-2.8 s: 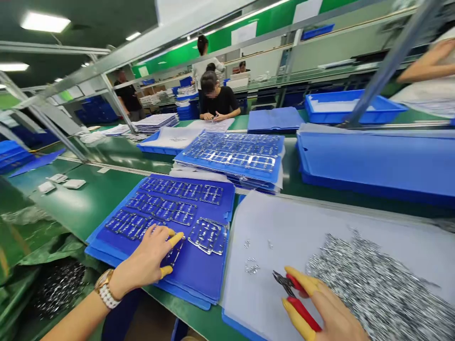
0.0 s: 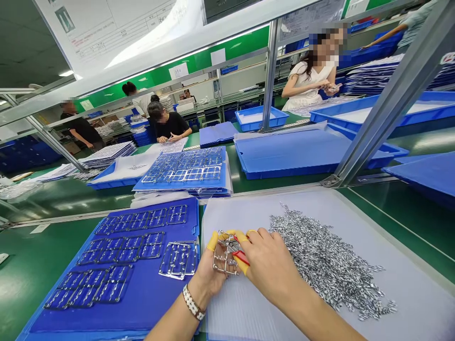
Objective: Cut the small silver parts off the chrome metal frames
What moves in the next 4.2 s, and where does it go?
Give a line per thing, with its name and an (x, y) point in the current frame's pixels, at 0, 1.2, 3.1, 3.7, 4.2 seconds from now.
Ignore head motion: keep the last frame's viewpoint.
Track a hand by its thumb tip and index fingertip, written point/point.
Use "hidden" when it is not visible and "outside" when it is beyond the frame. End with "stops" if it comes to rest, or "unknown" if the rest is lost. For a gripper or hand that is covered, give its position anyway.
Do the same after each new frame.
red-handled cutting pliers: (238, 253) (247, 256) (248, 252) (231, 259) (232, 259)
chrome metal frame: (227, 254) (228, 256) (229, 237) (218, 250) (220, 250)
left hand: (218, 231)/(236, 233) (220, 233)/(239, 236) (224, 243)/(214, 220) (202, 228)/(221, 223) (206, 230)/(224, 225)
right hand: (241, 249)/(238, 235) (254, 254)/(250, 245) (243, 251)/(237, 240) (231, 261)/(229, 244) (231, 262)/(230, 242)

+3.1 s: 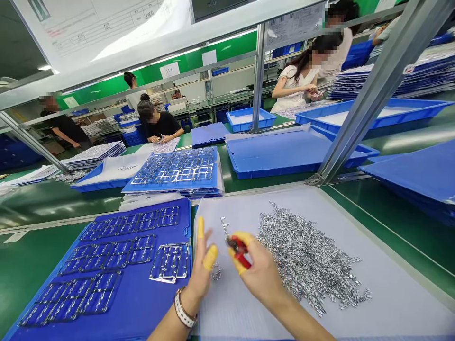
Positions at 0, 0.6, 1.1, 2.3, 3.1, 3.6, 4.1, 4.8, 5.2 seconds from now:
red-handled cutting pliers: (239, 251) (222, 259) (223, 259) (232, 250) (238, 259) (238, 261) (230, 268) (247, 275) (258, 279)
chrome metal frame: (220, 237) (210, 251) (212, 251) (216, 253) (215, 254) (214, 254) (213, 252) (204, 260) (169, 266)
left hand: (215, 244)/(206, 221) (194, 229)/(213, 223) (198, 231)/(215, 225) (203, 233)/(221, 229) (201, 231)/(219, 230) (197, 231)/(218, 229) (197, 231)/(216, 229) (208, 262)/(213, 237) (167, 268)/(168, 238)
right hand: (234, 250)/(228, 240) (222, 261)/(221, 244) (222, 262)/(222, 242) (235, 249)/(236, 244) (239, 260)/(242, 253) (243, 262)/(243, 257) (233, 269)/(233, 262) unknown

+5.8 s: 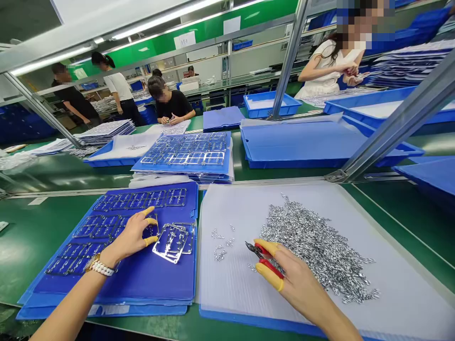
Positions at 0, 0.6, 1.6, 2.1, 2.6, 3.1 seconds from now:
red-handled cutting pliers: (264, 258) (255, 256) (235, 252) (241, 240) (241, 238) (252, 242)
chrome metal frame: (149, 227) (207, 230) (228, 236) (229, 240) stops
left hand: (155, 235)/(156, 223) (192, 208)/(209, 198) (221, 216)/(234, 212) (222, 216)/(238, 214) (223, 217)/(237, 215) (221, 216)/(243, 222)
right hand: (259, 261)/(254, 242) (253, 259)/(248, 239) (243, 251)/(237, 239) (242, 239)/(243, 226) (246, 236)/(244, 231) (254, 243)/(255, 234)

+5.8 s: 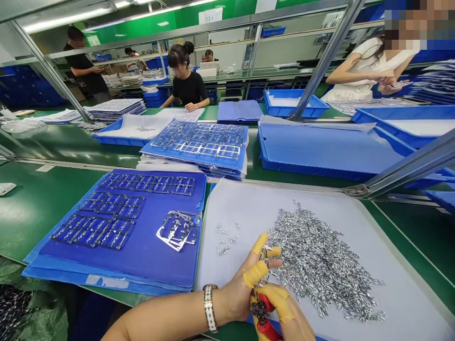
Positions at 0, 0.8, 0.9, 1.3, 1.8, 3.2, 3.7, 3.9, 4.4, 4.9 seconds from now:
red-handled cutting pliers: hidden (243, 246) (242, 245) (245, 246) (243, 246) (258, 241) (254, 246) (255, 246) (246, 255) (246, 253)
chrome metal frame: (264, 268) (234, 235) stops
left hand: (265, 261)/(266, 236) (231, 218)/(242, 214) (230, 217)/(241, 213) (232, 219)/(240, 214) (233, 221)/(239, 213) (230, 220)/(242, 216) (229, 220)/(241, 216) (227, 218)/(239, 214) (226, 218)/(236, 213) (230, 221)/(235, 213)

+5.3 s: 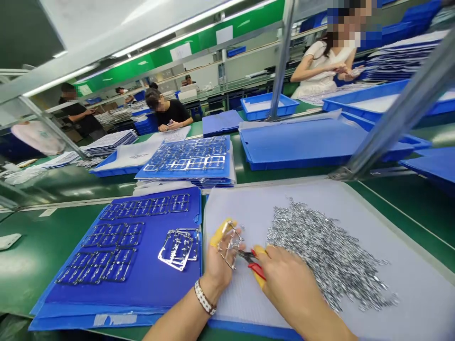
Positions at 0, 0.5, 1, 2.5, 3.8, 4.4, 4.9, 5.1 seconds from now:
red-handled cutting pliers: (255, 262) (261, 264) (267, 265) (241, 255) (256, 245) (253, 245) (252, 260) (252, 259)
chrome metal frame: (230, 243) (180, 249) (175, 246) stops
chrome metal frame: (180, 203) (180, 203) (179, 204) (232, 238) (235, 242) (236, 244) (233, 240) (233, 241)
left hand: (225, 230)/(230, 221) (204, 253)/(209, 229) (184, 219)/(190, 193) (222, 218)/(238, 216) (225, 220)/(246, 224) (225, 222)/(247, 226) (223, 219)/(243, 222) (223, 220)/(243, 223)

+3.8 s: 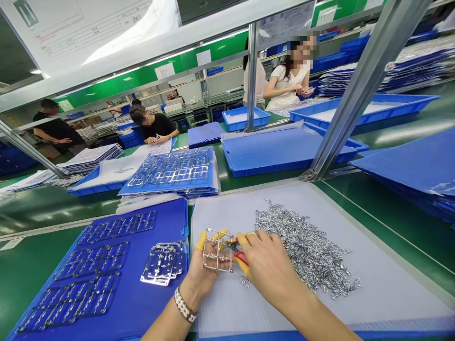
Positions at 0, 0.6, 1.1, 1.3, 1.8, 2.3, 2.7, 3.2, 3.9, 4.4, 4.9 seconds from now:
red-handled cutting pliers: (238, 251) (236, 251) (235, 266) (236, 266) (242, 261) (239, 252) (214, 279) (223, 261) (231, 257) (231, 249) (239, 254)
chrome metal frame: (218, 251) (219, 252) (217, 249) (217, 250) (216, 248) (221, 242) (212, 247) (211, 251) (215, 253) stops
left hand: (208, 229)/(228, 231) (208, 231)/(230, 233) (206, 229)/(226, 230) (206, 229)/(226, 230) (204, 232)/(221, 228) (219, 248)/(206, 220) (201, 230)/(215, 223) (209, 237)/(215, 227) (211, 236)/(219, 228) stops
right hand: (241, 251)/(240, 240) (246, 249)/(241, 247) (238, 266)/(236, 254) (239, 265)/(236, 253) (242, 263)/(236, 248) (238, 249)/(230, 238) (217, 272)/(209, 256) (223, 262)/(222, 247) (233, 257)/(230, 244) (232, 249)/(234, 242) (241, 255)/(242, 247)

